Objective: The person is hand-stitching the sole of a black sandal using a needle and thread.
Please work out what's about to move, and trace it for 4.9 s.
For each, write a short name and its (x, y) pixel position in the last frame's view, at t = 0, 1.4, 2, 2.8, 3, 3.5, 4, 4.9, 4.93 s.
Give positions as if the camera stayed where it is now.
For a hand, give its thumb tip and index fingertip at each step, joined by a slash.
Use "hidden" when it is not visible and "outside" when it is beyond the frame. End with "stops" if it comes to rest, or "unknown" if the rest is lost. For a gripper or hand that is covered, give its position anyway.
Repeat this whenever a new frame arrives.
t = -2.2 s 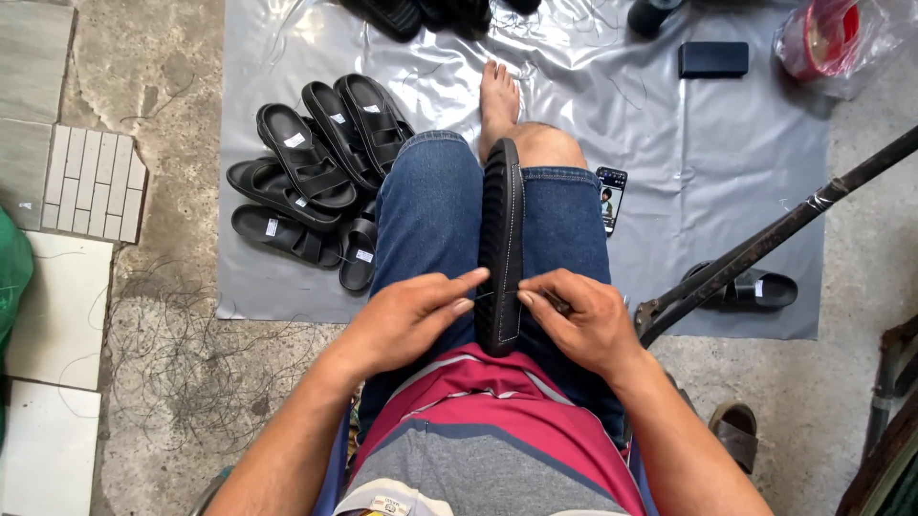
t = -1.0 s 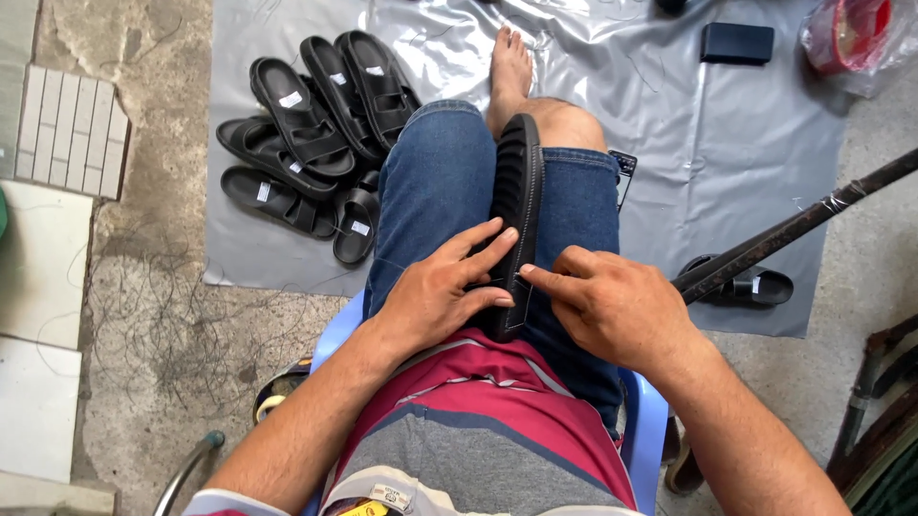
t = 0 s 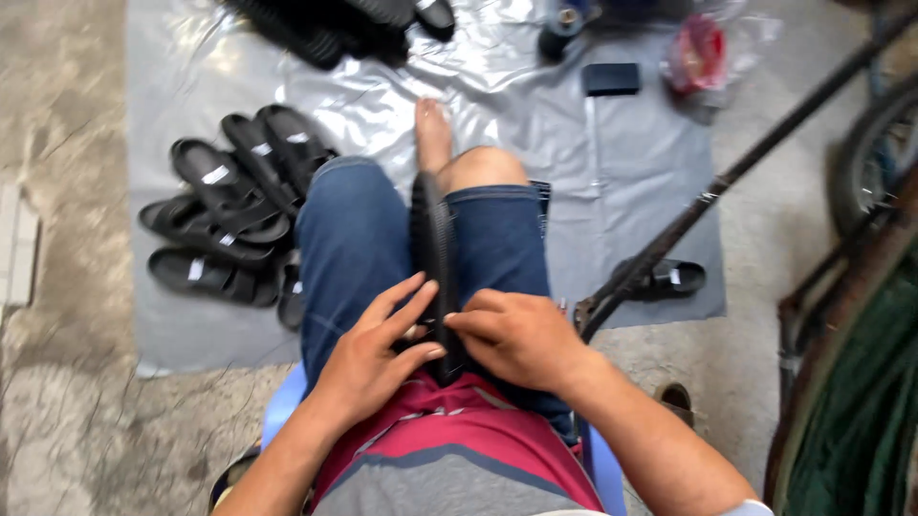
black sandal with ribbed sole: (435, 277) (428, 275) (427, 272) (451, 267) (450, 267) (438, 270) stops
stitching needle awl: (442, 322) hidden (470, 306) (489, 315) (484, 313) (482, 313) (481, 313) (483, 304) (485, 303)
thin stitching thread: hidden hidden (463, 320) (457, 313) (460, 315) (467, 322) (438, 318) (452, 309) (454, 309)
left hand: (437, 349)/(434, 284) (408, 342)/(442, 295) (460, 347)/(460, 301) (447, 321)/(452, 315) (449, 344)/(455, 333) (444, 352)/(449, 340) (401, 337)/(412, 320) (420, 330)/(434, 302) (417, 331)/(434, 300)
right hand: (462, 332)/(450, 323) (475, 333)/(453, 317) (519, 327)/(478, 300) (472, 317)/(466, 319) (478, 320)/(484, 321) (671, 246)/(684, 244) (468, 310)/(465, 305) (461, 305)/(462, 298) (461, 305)/(463, 298)

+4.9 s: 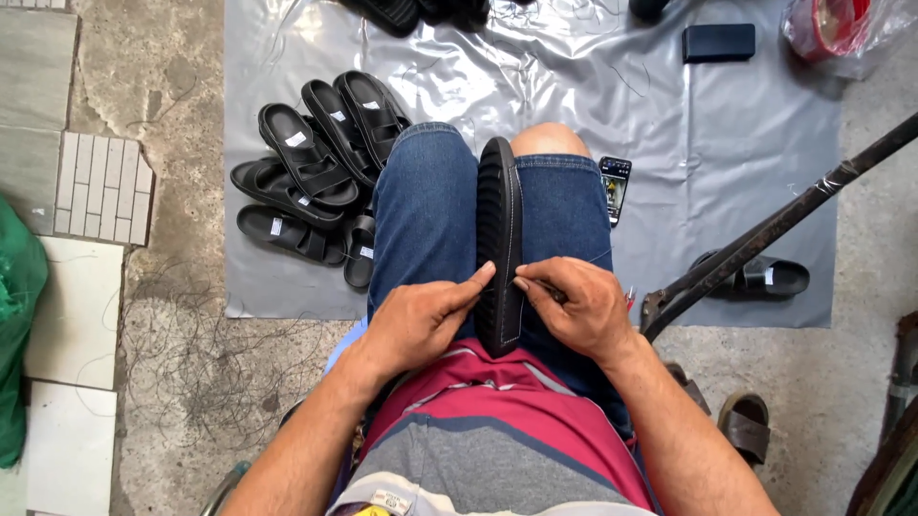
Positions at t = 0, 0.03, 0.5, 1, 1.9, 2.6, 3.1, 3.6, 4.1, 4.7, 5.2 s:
stitching needle awl: (542, 285) (544, 285) (550, 346) (535, 324) (507, 286) (506, 288) (510, 287) (499, 285) (503, 284) (489, 282) (565, 261)
thin stitching thread: (509, 288) (510, 288) (475, 296) (494, 311) (530, 340) (530, 340) (530, 340) (507, 326) (483, 312) (487, 292) (553, 305)
left hand: (474, 305)/(491, 279) (472, 305)/(491, 277) (336, 252)/(346, 253) (472, 306)/(481, 260) (494, 312)/(491, 240) (500, 310)/(494, 240) (502, 314)/(493, 241) (479, 308)/(479, 259) (455, 344)/(461, 343) (479, 304)/(480, 269) (481, 294)/(508, 250)
right hand: (519, 284)/(520, 277) (519, 285)/(521, 277) (529, 338)/(528, 333) (563, 316)/(541, 289) (549, 298)/(515, 285) (548, 311)/(511, 283) (532, 295)/(518, 288) (526, 299)/(513, 283) (552, 303)/(510, 286) (524, 299)/(498, 279) (612, 294)/(574, 250)

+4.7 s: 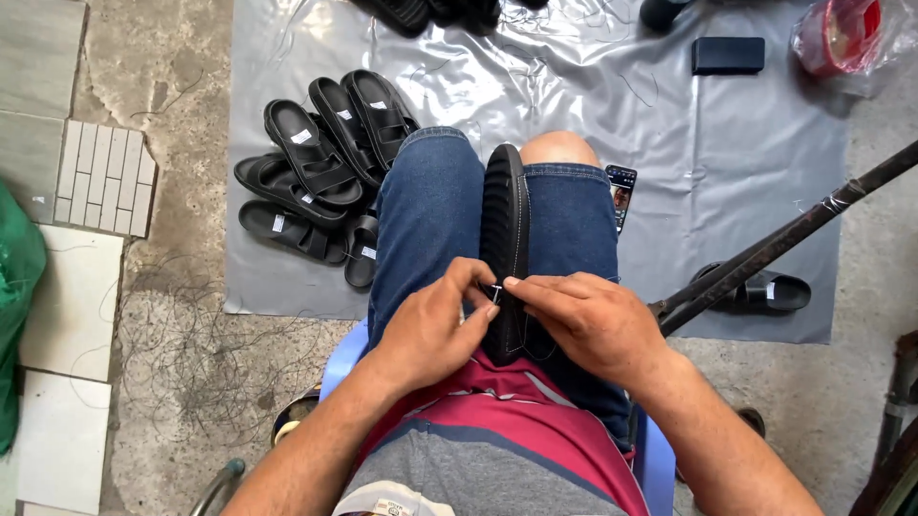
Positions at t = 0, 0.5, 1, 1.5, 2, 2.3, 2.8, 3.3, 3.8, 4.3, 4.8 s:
stitching needle awl: (498, 287) (576, 268) (555, 286) (552, 313) (559, 335) (571, 340) (551, 310) (546, 314) (545, 304) (544, 294) (543, 283)
thin stitching thread: (495, 297) (561, 311) (550, 300) (529, 298) (530, 308) (529, 309) (528, 310) (527, 312) (542, 309) (535, 309) (524, 296)
left hand: (487, 309)/(490, 273) (490, 299)/(519, 256) (532, 305)/(541, 288) (512, 303)/(521, 293) (513, 317)/(521, 308) (502, 332)/(512, 324) (507, 333)/(513, 325) (506, 333)/(513, 323) (506, 332)/(513, 322) (501, 331)/(510, 314) (476, 352)/(497, 360)
right hand: (533, 306)/(508, 284) (622, 302)/(586, 257) (588, 319)/(567, 274) (535, 317)/(537, 300) (539, 322)/(532, 316) (541, 347)/(558, 306) (537, 333)/(545, 302) (557, 330)/(553, 311) (583, 325)/(583, 306) (588, 306)/(594, 277) (529, 274)/(527, 269)

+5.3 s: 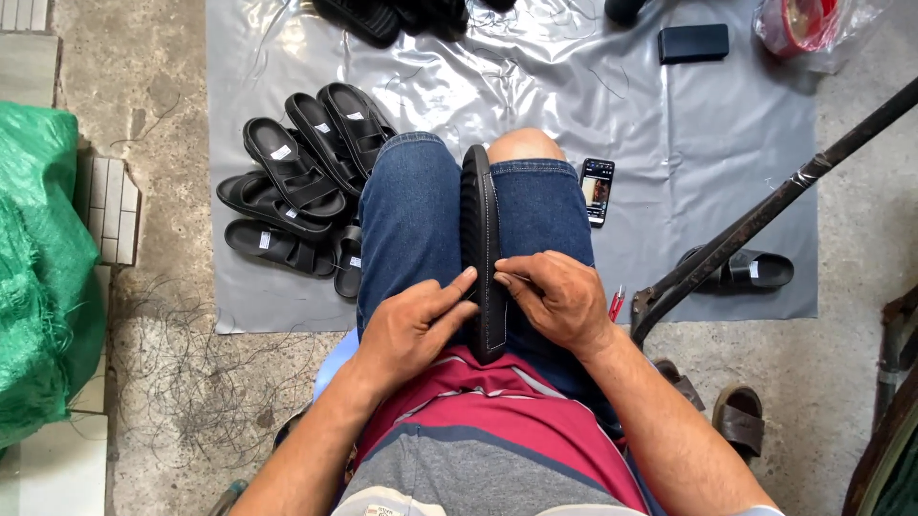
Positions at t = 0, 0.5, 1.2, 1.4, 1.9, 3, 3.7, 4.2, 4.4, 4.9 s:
stitching needle awl: (522, 282) (508, 283) (490, 283) (488, 282) (490, 280) (486, 285) (481, 280) (482, 296) (481, 291) (472, 284)
thin stitching thread: (488, 292) (464, 293) (491, 306) (491, 306) (491, 306) hidden hidden (458, 328) (460, 319) (461, 286)
left hand: (473, 315)/(474, 276) (390, 285)/(406, 291) (485, 321)/(473, 277) (482, 317)/(470, 283) (481, 315)/(470, 281) (481, 318)/(478, 293) (480, 322)/(475, 293) (428, 359)/(434, 361) (432, 340)/(439, 350) (451, 293)/(434, 276)
right hand: (500, 272)/(500, 266) (519, 316)/(519, 309) (530, 296)/(505, 279) (530, 292)/(501, 278) (531, 288)/(498, 278) (528, 293)/(489, 277) (504, 288)/(493, 280) (532, 319)/(487, 296) (525, 316)/(487, 289) (507, 307)/(483, 283)

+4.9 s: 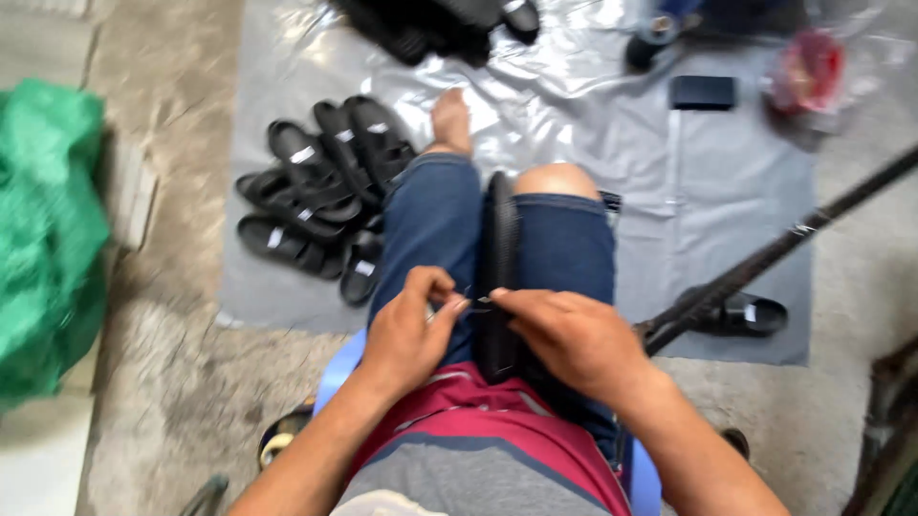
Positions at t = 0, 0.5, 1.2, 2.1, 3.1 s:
stitching needle awl: (485, 300) (501, 292) (525, 302) (525, 322) hidden
thin stitching thread: (473, 301) (490, 302) (514, 303) (507, 326) (511, 319)
left hand: (463, 306)/(449, 288) (470, 309)/(495, 279) (490, 316)/(503, 280) (487, 328)/(499, 321) (472, 317)/(490, 290)
right hand: (516, 325)/(496, 300) (540, 321)/(507, 290) (534, 314)/(537, 292) (542, 334)/(536, 310) (561, 308)/(559, 284)

